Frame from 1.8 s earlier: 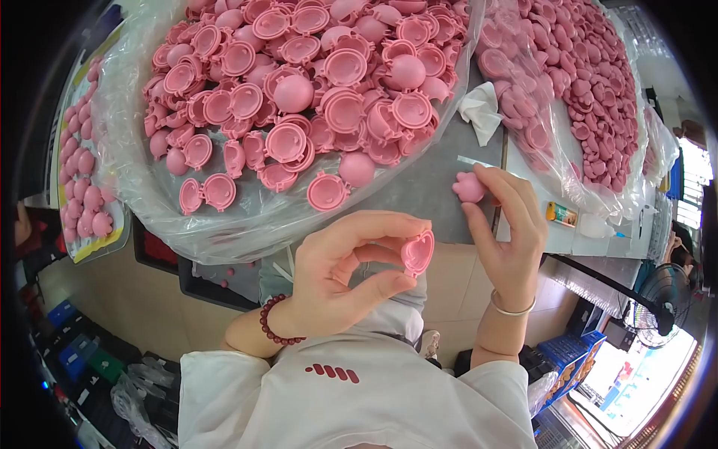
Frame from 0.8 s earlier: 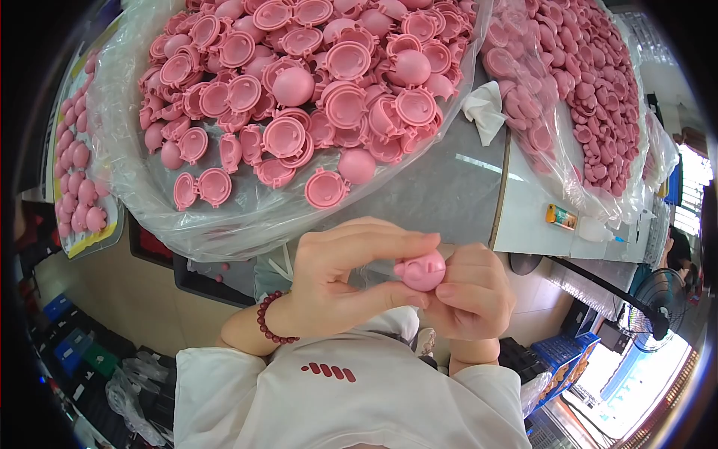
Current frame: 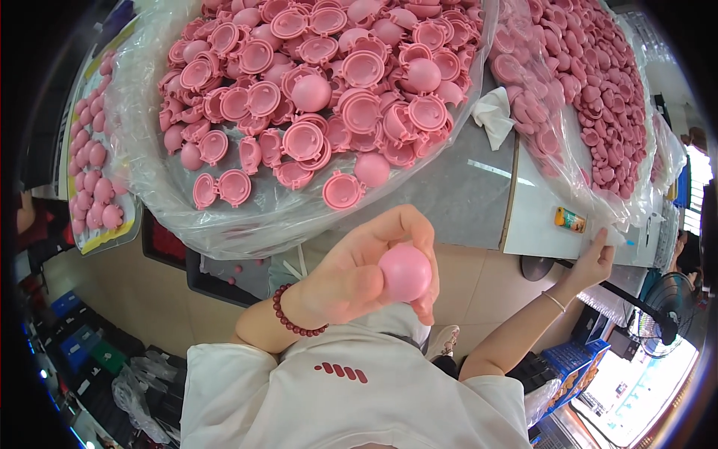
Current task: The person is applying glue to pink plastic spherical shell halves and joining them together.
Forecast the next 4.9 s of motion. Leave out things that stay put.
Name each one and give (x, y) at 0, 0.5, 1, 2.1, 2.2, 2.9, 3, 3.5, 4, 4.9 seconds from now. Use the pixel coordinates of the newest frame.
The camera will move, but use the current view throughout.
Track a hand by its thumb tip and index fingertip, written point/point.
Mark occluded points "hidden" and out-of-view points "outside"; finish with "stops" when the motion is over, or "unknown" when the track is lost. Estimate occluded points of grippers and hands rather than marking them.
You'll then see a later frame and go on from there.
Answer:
translucent glue bottle with blue nozzle: (607, 235) (558, 215) (559, 275) (560, 322) (545, 334) (519, 331) (530, 332) (526, 325) (602, 240) (603, 237)
pink rimmed shell half: (404, 273) (302, 315) hidden hidden hidden hidden hidden hidden hidden hidden
pink domed shell half: (407, 274) (306, 316) hidden hidden hidden hidden hidden hidden hidden hidden
pink rimmed shell half: (205, 191) (205, 191) (205, 191) (435, 275) (432, 274) (430, 280) (429, 282) (424, 274) (423, 273) (400, 279)
left hand: (362, 266)/(419, 265) (292, 365)/(307, 279) (126, 204)/(116, 192) (423, 299)/(423, 245) (423, 302)/(424, 246) (421, 313)/(419, 255) (421, 315)/(420, 259) (409, 296)/(416, 259) (396, 293)/(423, 233) (372, 302)/(394, 232)
right hand: (599, 228)/(605, 231) (543, 212)/(543, 180) (554, 241)/(550, 202) (536, 361)/(555, 292) (527, 383)/(540, 303) (509, 394)/(514, 289) (517, 394)/(522, 289) (498, 369)/(512, 287) (603, 238)/(614, 244) (588, 162)/(594, 148)

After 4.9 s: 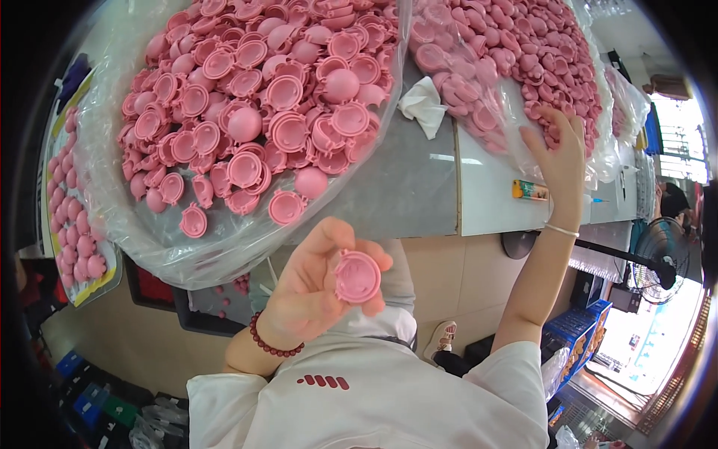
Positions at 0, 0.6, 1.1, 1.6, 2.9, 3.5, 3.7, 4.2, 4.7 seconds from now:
translucent glue bottle with blue nozzle: (571, 200) (569, 196) (569, 196) (569, 196) (569, 196) (578, 199) (580, 222) (457, 151) (467, 150)
pink rimmed shell half: (357, 277) (369, 267) (367, 267) (369, 257) (389, 271) (358, 269) (359, 264) hidden hidden
pink domed shell half: hidden (475, 186) (461, 162) (456, 150) (394, 273) (359, 270) (361, 264) hidden hidden
left hand: (329, 302)/(342, 233) (356, 294)/(345, 236) (353, 299)/(351, 241) (360, 292)/(353, 235) (393, 305)/(388, 245) (322, 280)/(374, 253) (320, 274)/(385, 250) (71, 239)/(58, 211) unknown
right hand: (541, 129)/(545, 115) (483, 192)/(479, 170) (474, 153)/(466, 136) (461, 169)/(468, 142) (391, 295)/(417, 285) (576, 196)/(579, 194) (586, 216)/(581, 198) (453, 179)/(461, 161) (484, 192)/(480, 172)

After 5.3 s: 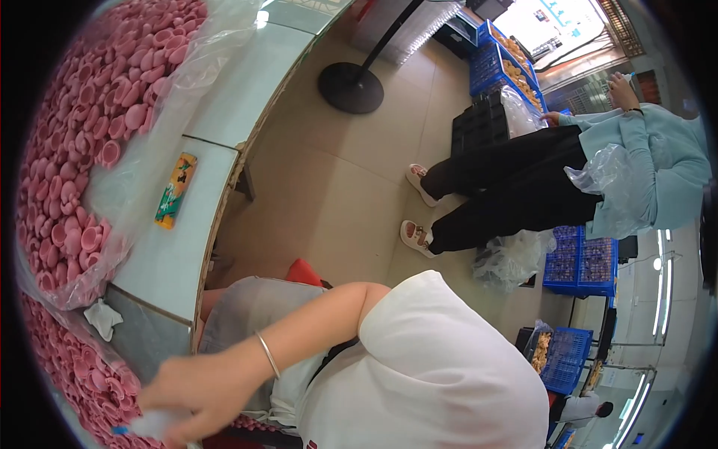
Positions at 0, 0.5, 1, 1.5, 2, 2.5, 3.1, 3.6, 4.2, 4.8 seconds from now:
translucent glue bottle with blue nozzle: (157, 424) outside (178, 445) (180, 431) (170, 448) outside (174, 445) (182, 437) (219, 101) (152, 187)
pink rimmed shell half: hidden hidden hidden hidden (199, 411) (190, 415) (194, 419) (195, 413) (188, 434) (200, 434)
left hand: outside outside outside/(172, 442) outside/(166, 422) (212, 425)/(179, 407) (209, 430)/(177, 410) (216, 436)/(183, 412) (217, 418)/(181, 416) (197, 445)/(170, 420) outside/(184, 422)
right hand: (176, 439)/(164, 411) outside outside/(169, 439) outside/(164, 437) outside/(181, 402) outside/(180, 413) outside/(173, 409) outside/(169, 401) (229, 95)/(250, 54) (111, 169)/(104, 163)

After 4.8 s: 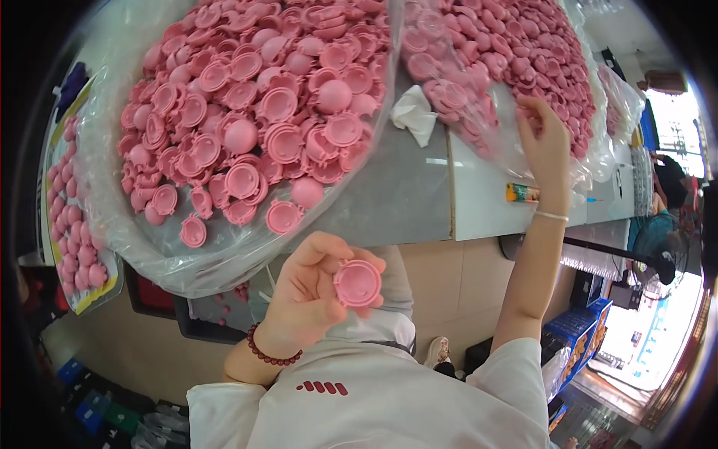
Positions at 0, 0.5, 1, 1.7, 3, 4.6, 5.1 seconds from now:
translucent glue bottle with blue nozzle: (560, 198) (546, 195) (546, 195) (546, 195) (577, 201) (507, 198) (546, 254)
pink rimmed shell half: (357, 283) (366, 277) (375, 276) (384, 282) (328, 277) hidden hidden
pink domed shell half: hidden (438, 177) (391, 273) (393, 281) (331, 277) hidden hidden
pink rimmed shell half: (193, 231) (193, 231) (193, 231) (193, 231) (193, 231) (193, 231) (171, 263)
left hand: (334, 310)/(342, 249) (361, 307)/(355, 247) (374, 300)/(372, 251) (377, 303)/(380, 258) (309, 305)/(350, 248) unknown
right hand: (525, 115)/(525, 103) (456, 175)/(452, 150) (390, 282)/(395, 252) (383, 298)/(403, 264) (571, 189)/(578, 192) (472, 200)/(465, 180) (466, 278)/(437, 227)

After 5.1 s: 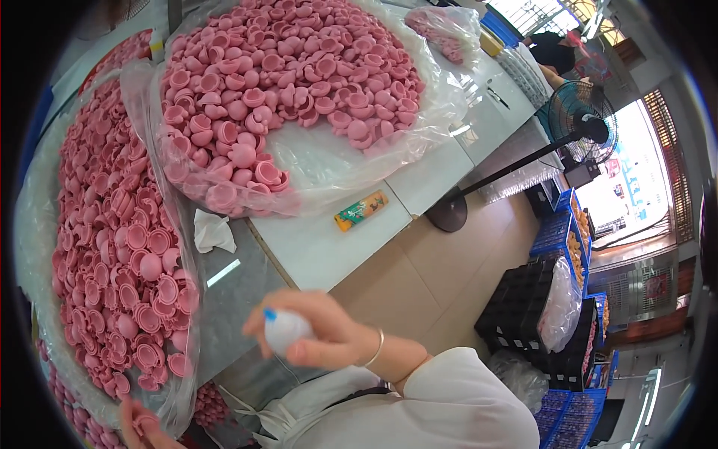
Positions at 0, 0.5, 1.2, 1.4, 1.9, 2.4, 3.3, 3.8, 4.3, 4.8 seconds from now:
translucent glue bottle with blue nozzle: (287, 332) (272, 368) (266, 402) (273, 397) (268, 390) (382, 245) hidden hidden (369, 205) (369, 205)
pink rimmed shell half: (146, 423) (225, 392) (244, 373) (245, 374) (245, 376) (233, 380) (239, 393) (256, 377) (249, 382) (229, 368)
left hand: (142, 410)/(130, 400) (228, 414)/(194, 371) (249, 400)/(218, 364) (251, 401)/(219, 365) (256, 401)/(221, 369) (238, 400)/(207, 375) (227, 414)/(210, 377) (247, 412)/(232, 361) (226, 408)/(240, 363) (229, 395)/(205, 352)
right hand: (286, 360)/(254, 326) (283, 398)/(248, 350) (300, 442)/(260, 375) (308, 441)/(263, 371) (290, 434)/(256, 363) (373, 271)/(384, 216) (318, 137)/(306, 122) (313, 147)/(311, 125) (291, 278)/(269, 271) (292, 376)/(280, 372)

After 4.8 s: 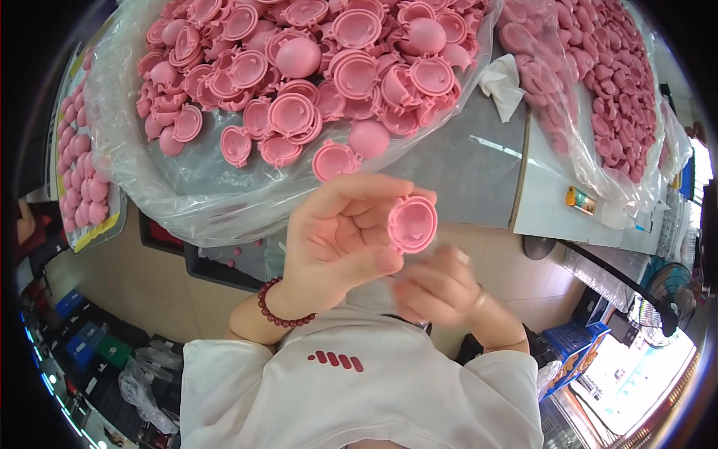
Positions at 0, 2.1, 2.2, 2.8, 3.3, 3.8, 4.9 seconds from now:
translucent glue bottle with blue nozzle: (614, 217) (614, 217) (614, 217) (617, 219) (578, 222) (565, 203) (554, 251)
pink rimmed shell half: (412, 223) (436, 234) (435, 234) (419, 263) (386, 278) hidden hidden
pink domed shell half: hidden (442, 243) (441, 241) (423, 266) (391, 281) hidden hidden
pink rimmed shell half: (186, 123) (186, 123) (186, 123) (186, 123) (186, 123) (186, 123) (428, 261)
left hand: (403, 263)/(400, 181) (432, 277)/(443, 212) (431, 277)/(442, 210) (417, 278)/(443, 230) (367, 320)/(406, 251) (75, 171)/(56, 166) (419, 314)/(427, 214)
right hand: (399, 267)/(403, 256) (435, 258)/(461, 245) (431, 263)/(461, 253) (619, 216)/(627, 220) (580, 237)/(582, 192) (564, 207)/(553, 171) (566, 283)/(555, 195)

